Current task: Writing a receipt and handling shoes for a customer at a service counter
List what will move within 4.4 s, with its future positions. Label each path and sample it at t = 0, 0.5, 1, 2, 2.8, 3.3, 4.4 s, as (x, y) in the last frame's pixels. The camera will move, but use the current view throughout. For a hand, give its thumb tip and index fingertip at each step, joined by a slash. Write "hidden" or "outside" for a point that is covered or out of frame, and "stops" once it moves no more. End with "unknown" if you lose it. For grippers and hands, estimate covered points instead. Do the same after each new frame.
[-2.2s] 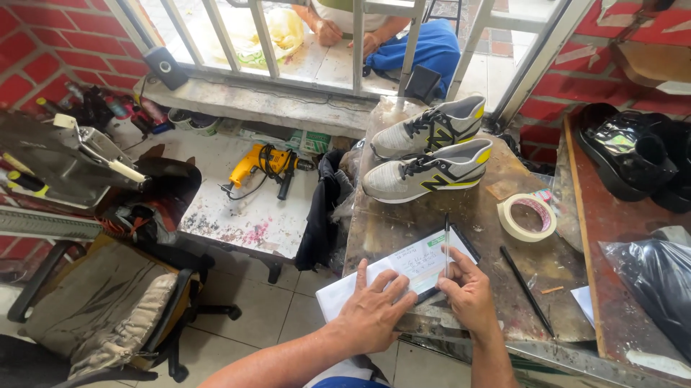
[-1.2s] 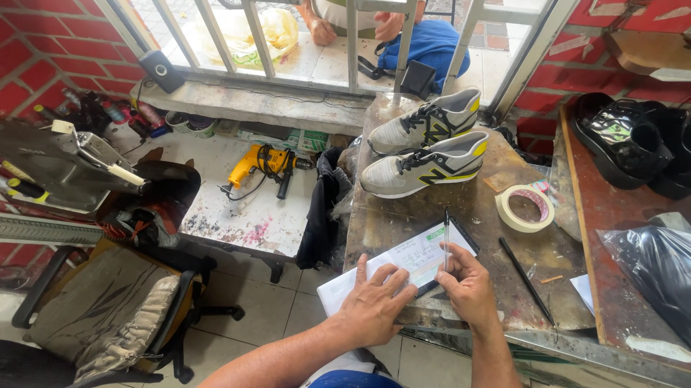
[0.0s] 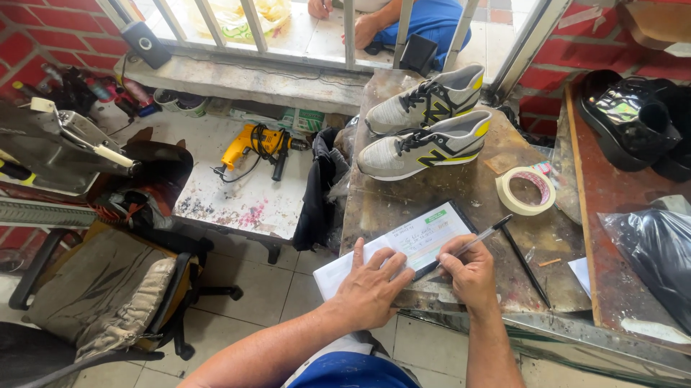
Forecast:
clear ballpoint pen with black cap: (475, 240) (484, 248) (483, 250) (483, 249) (485, 259) (464, 272) (443, 265)
left hand: (394, 312)/(409, 273) (396, 314)/(409, 274) (395, 314)/(409, 275) (394, 315)/(409, 274) (397, 314)/(408, 276) (395, 302)/(408, 274) (391, 301)/(410, 239)
right hand: (441, 254)/(445, 256) (442, 256)/(446, 254) (441, 257)/(446, 254) (442, 257)/(447, 255) (445, 249)/(446, 250) (441, 258)/(470, 241) (415, 246)/(433, 232)

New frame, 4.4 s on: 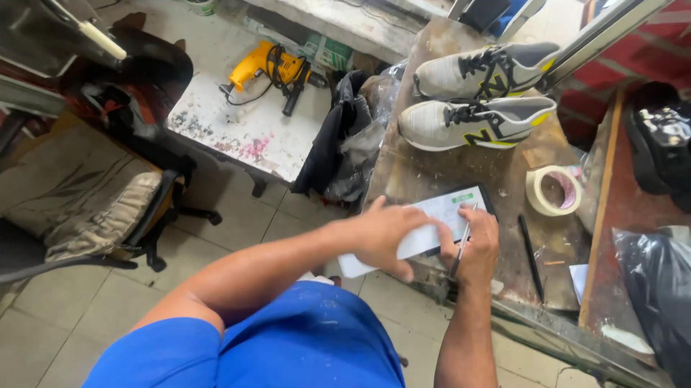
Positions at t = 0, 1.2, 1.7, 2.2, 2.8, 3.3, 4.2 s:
clear ballpoint pen with black cap: (461, 248) (465, 251) (464, 263) (449, 272) (461, 255) (509, 254) (485, 249)
left hand: (405, 272)/(437, 217) (351, 250)/(369, 208) (397, 239)/(399, 202) (392, 190)/(395, 182) (428, 290)/(419, 254) (412, 296)/(425, 252) (406, 290)/(424, 249)
right hand: (437, 223)/(460, 213) (448, 230)/(464, 223) (438, 242)/(454, 227) (419, 253)/(431, 236) (457, 233)/(463, 222) (492, 236)/(492, 230) (445, 235)/(450, 238)

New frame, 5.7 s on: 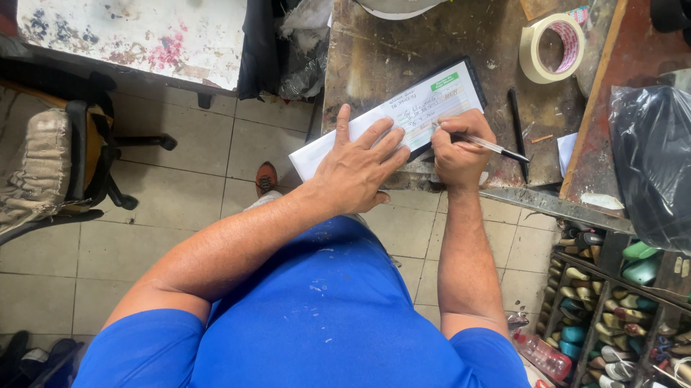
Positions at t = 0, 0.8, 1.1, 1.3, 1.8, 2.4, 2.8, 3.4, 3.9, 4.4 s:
clear ballpoint pen with black cap: (483, 142) (488, 136) (492, 134) (491, 133) (539, 102) (508, 93) stops
white receipt slip with green label: (430, 106) (430, 106) (430, 106) (430, 106) (430, 106) (433, 100) (423, 138) (510, 148) (460, 145) (479, 135)
left hand: (384, 199)/(404, 153) (381, 197)/(403, 153) (380, 197)/(404, 152) (381, 196)/(404, 152) (383, 194)/(408, 150) (389, 198)/(409, 149) (393, 151)/(399, 82) (424, 104)/outside (432, 18)/outside unknown
right hand: (440, 123)/(447, 128) (447, 121)/(454, 123) (448, 119)/(454, 119) (450, 119)/(455, 118) (503, 131)/(509, 115) (465, 95)/(484, 89) (446, 162)/(450, 169) (521, 154)/(553, 151) (497, 151)/(517, 145) (509, 147)/(529, 142)

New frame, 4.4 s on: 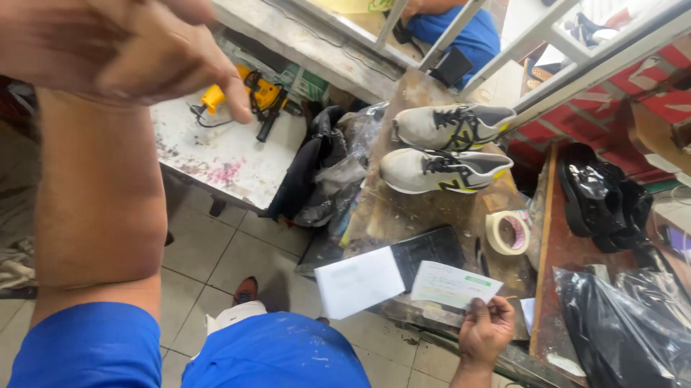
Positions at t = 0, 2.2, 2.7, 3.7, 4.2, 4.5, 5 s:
white receipt slip with green label: (455, 287) (363, 23) (355, 21) outside outside outside hidden
purple banknote: hidden hidden outside outside (280, 165) (319, 198) (255, 230)
left hand: (50, 21)/(229, 30) (359, 8)/(359, 24) outside/(344, 2) (277, 9)/outside (281, 175)/(299, 166) (329, 200)/(333, 190) (271, 224)/(273, 217)
right hand: (479, 301)/(494, 300) (430, 272)/(447, 273) (396, 140)/(444, 127) (405, 148)/(461, 132) unknown

